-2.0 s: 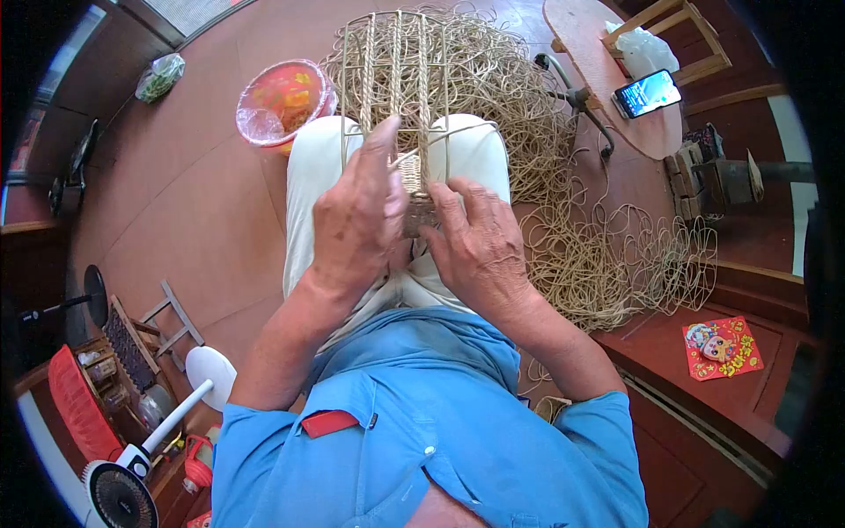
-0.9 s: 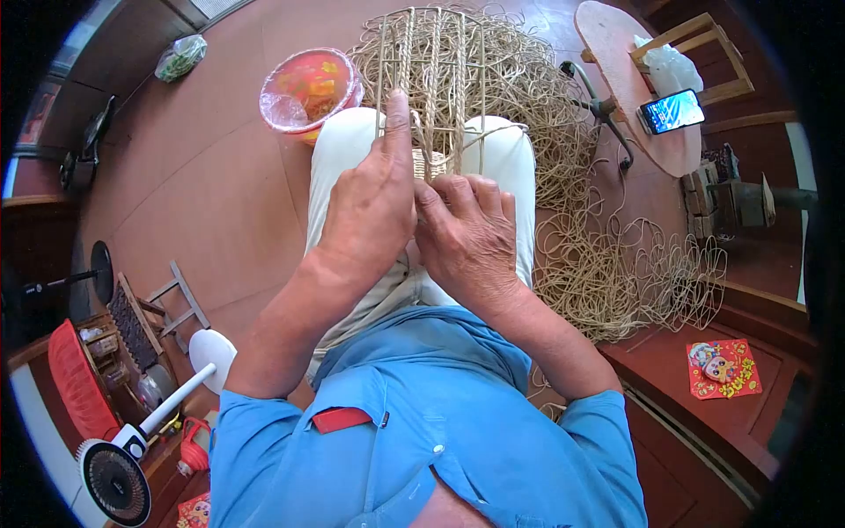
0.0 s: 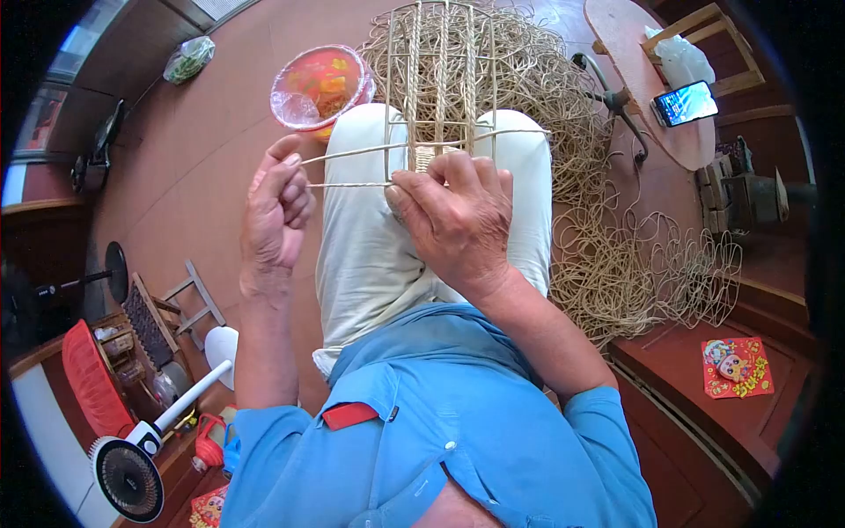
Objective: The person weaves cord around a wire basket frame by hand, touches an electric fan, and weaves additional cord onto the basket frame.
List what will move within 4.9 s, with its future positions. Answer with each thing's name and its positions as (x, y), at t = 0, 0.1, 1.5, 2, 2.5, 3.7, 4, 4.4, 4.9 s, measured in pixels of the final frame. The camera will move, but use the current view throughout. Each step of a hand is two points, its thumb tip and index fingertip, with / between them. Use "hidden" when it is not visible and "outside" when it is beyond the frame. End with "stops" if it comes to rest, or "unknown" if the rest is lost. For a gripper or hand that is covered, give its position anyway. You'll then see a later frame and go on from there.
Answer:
strand of tan weaving cord: (346, 153) (322, 151) (376, 141) (371, 167) (372, 117) (404, 176) (423, 200) (441, 210) (554, 149)
left hand: (290, 157)/(299, 138) (258, 153)/(264, 136) (373, 180)/(380, 169) (379, 175)/(378, 154) (386, 175)/(382, 157) (388, 181)/(387, 175) (400, 195)/(388, 184) (397, 192)/(383, 175) (411, 196)/(424, 178)
right hand: (400, 195)/(403, 182) (394, 191)/(399, 185) (476, 190)/(478, 176) (462, 201)/(465, 186) (439, 176)/(436, 158) (417, 190)/(419, 178) (438, 218)/(450, 210) (466, 242)/(479, 235) (606, 151)/(610, 140)

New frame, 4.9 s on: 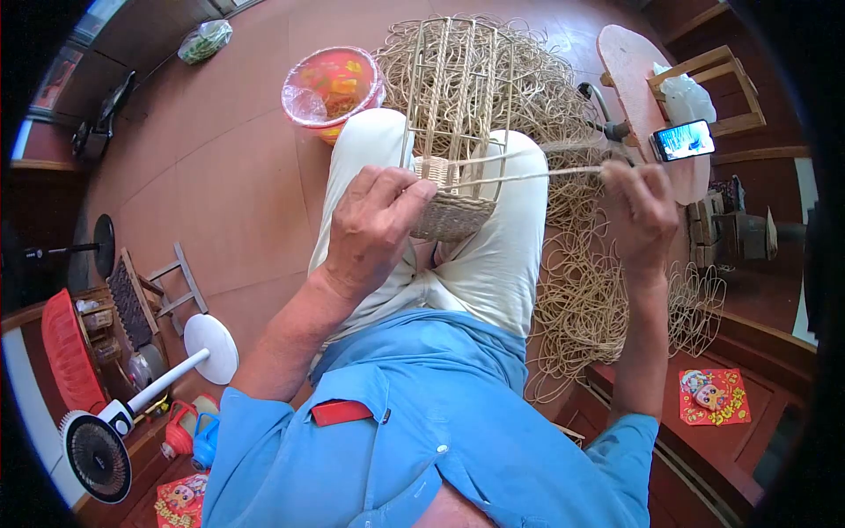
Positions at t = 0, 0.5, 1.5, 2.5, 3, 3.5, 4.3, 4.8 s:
strand of tan weaving cord: (554, 172) (483, 134) (507, 189) (470, 141) (462, 136) (463, 137) (493, 162) (597, 192)
left hand: (415, 201)/(430, 186) (438, 187)/(438, 178) (457, 226)/(481, 193) (462, 223)/(490, 187) (465, 217)/(493, 184) (468, 210)/(493, 174) (472, 213)/(489, 192) (496, 214)/(511, 199)
right hand: (603, 178)/(608, 168) (509, 176)/(505, 142) (526, 191)/(534, 166) (514, 159)/(498, 105) (507, 166)/(495, 99) (507, 152)/(505, 99) (539, 191)/(545, 179) (639, 235)/(646, 223)

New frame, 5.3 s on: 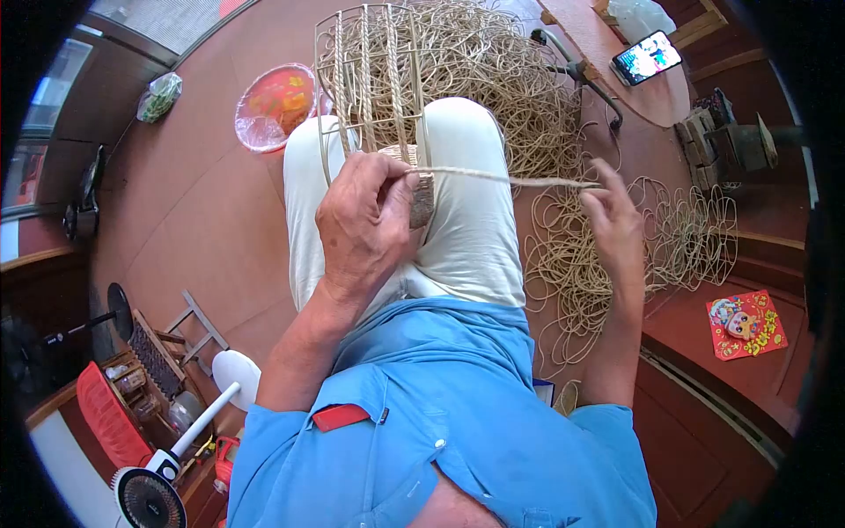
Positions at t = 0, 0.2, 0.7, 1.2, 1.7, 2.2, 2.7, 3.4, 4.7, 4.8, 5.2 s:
partly woven wire basket frame: (371, 116) (374, 115) (378, 114) (378, 110) (377, 108) (377, 109) (377, 113) (377, 115) (381, 102) stops
strand of tan weaving cord: (504, 180) (458, 138) (457, 122) (455, 141) (455, 148) (464, 165) (457, 176) (497, 176) (459, 126) (463, 123) (470, 119)
left hand: (408, 178)/(403, 174) (408, 174)/(398, 177) (391, 152)/(386, 153) (396, 156)/(397, 146) (376, 148)/(381, 134) (407, 150)/(418, 137) (403, 151)/(405, 128) (429, 208)/(433, 189) (418, 138)/(410, 135) (415, 138)/(411, 120) (410, 144)/(410, 89)
right hand: (586, 195)/(591, 172) (482, 201)/(485, 179) (424, 173)/(446, 153) (422, 172)/(428, 132) (423, 176)/(427, 132) (424, 171)/(429, 136) (449, 147)/(451, 146) (561, 182)/(558, 163) (438, 217)/(427, 160) (438, 213)/(426, 160) (433, 204)/(425, 166)

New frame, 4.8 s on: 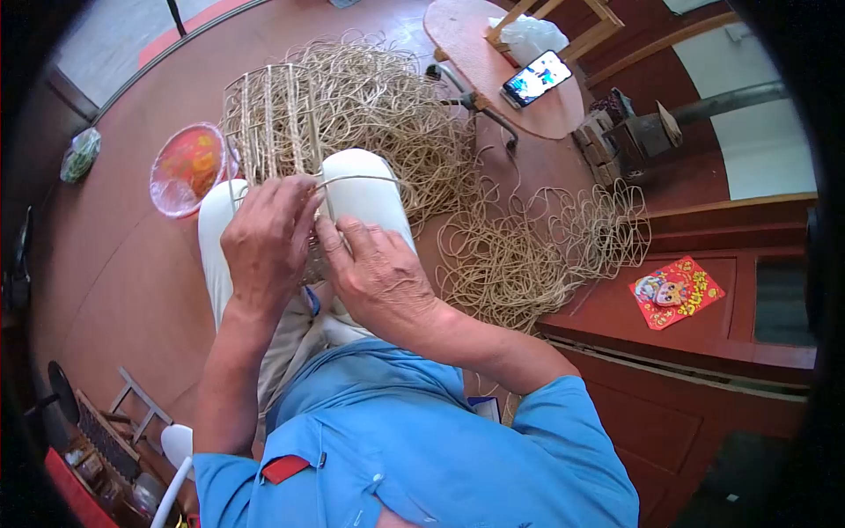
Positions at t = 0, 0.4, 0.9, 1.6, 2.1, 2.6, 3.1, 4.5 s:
partly woven wire basket frame: (280, 164) (279, 161) (273, 177) stops
strand of tan weaving cord: (357, 177) (363, 172) (300, 190) (306, 211) (271, 216) (200, 237) (239, 256) (261, 257)
left hand: (314, 197)/(310, 180) (312, 202)/(307, 150) (250, 236)/(249, 214) (264, 229)/(263, 219) (239, 244)/(236, 220) (153, 260)/(157, 243) (225, 256)/(244, 261) (240, 243)/(245, 237)
right hand: (344, 263)/(327, 216) (339, 256)/(327, 221) (309, 263)/(288, 227) (299, 276)/(279, 235) (295, 271)/(275, 239) (252, 260)/(256, 249) (249, 255)/(262, 257) (275, 264)/(287, 254)

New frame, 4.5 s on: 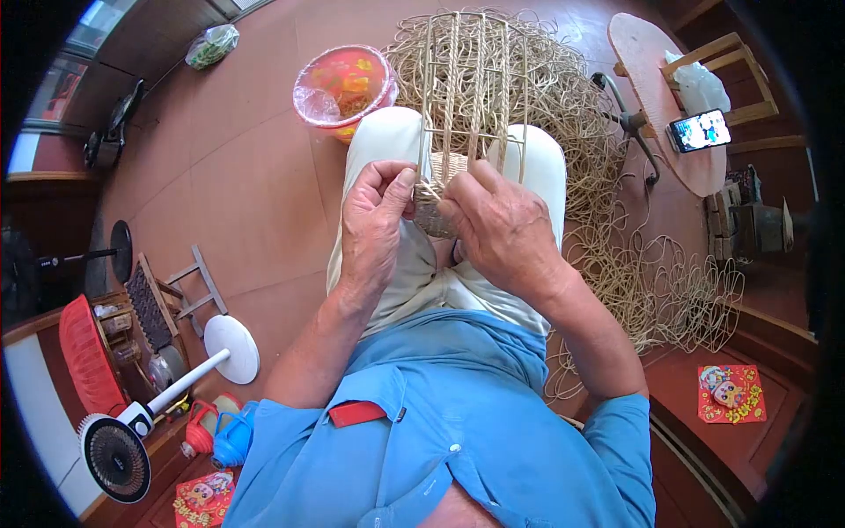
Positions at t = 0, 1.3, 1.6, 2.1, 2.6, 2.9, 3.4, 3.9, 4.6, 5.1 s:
partly woven wire basket frame: (473, 124) (472, 123) (470, 122) (470, 123) (473, 124) (472, 122) (474, 121) (487, 108) (494, 110) (496, 109)
strand of tan weaving cord: (429, 193) (501, 117) (501, 84) (487, 113) (532, 143) (496, 119) (507, 108) (503, 119) (503, 130) (507, 137)
left hand: (409, 171)/(414, 167) (453, 174)/(450, 168) (451, 187)/(455, 170) (451, 193)/(455, 179) (476, 221)/(504, 182) (475, 221)/(507, 178) (483, 207)/(516, 169) (490, 199)/(517, 169) stops
right hand: (445, 206)/(461, 201) (523, 136)/(531, 128) (488, 168)/(479, 116) (479, 173)/(474, 102) (554, 176)/(562, 154) (510, 131)/(514, 118) (532, 157)/(536, 110) (525, 164)/(504, 92) (526, 169)/(519, 115) (527, 167)/(518, 117)

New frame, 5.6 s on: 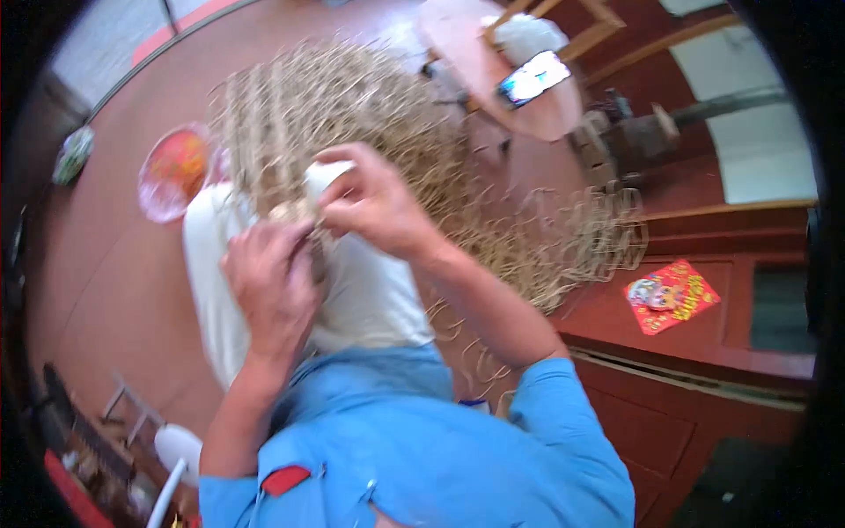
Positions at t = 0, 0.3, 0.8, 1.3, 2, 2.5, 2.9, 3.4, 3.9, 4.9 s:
partly woven wire basket frame: (264, 172) (260, 180) (258, 183) (252, 187) (261, 175) (264, 172) (262, 175) (256, 183) stops
strand of tan weaving cord: (301, 198) (313, 191) (378, 208) (334, 179) (264, 315) (304, 304) (292, 293) (356, 229) (278, 189) (335, 159)
left hand: (302, 245)/(306, 226) (306, 243)/(310, 230) (329, 248)/(328, 231) (292, 241)/(285, 239) (287, 228)/(287, 218) (297, 223)/(300, 212) (299, 218)/(304, 199) (310, 240)/(308, 222) (271, 238)/(273, 239) (299, 193)/(289, 181)
right hand: (324, 213)/(319, 164) (341, 225)/(338, 194) (416, 213)/(409, 195) (333, 236)/(341, 195) (307, 233)/(316, 182) (313, 232)/(315, 194) (322, 215)/(318, 210) (435, 206)/(436, 189) (322, 244)/(310, 210) (325, 267)/(306, 221)

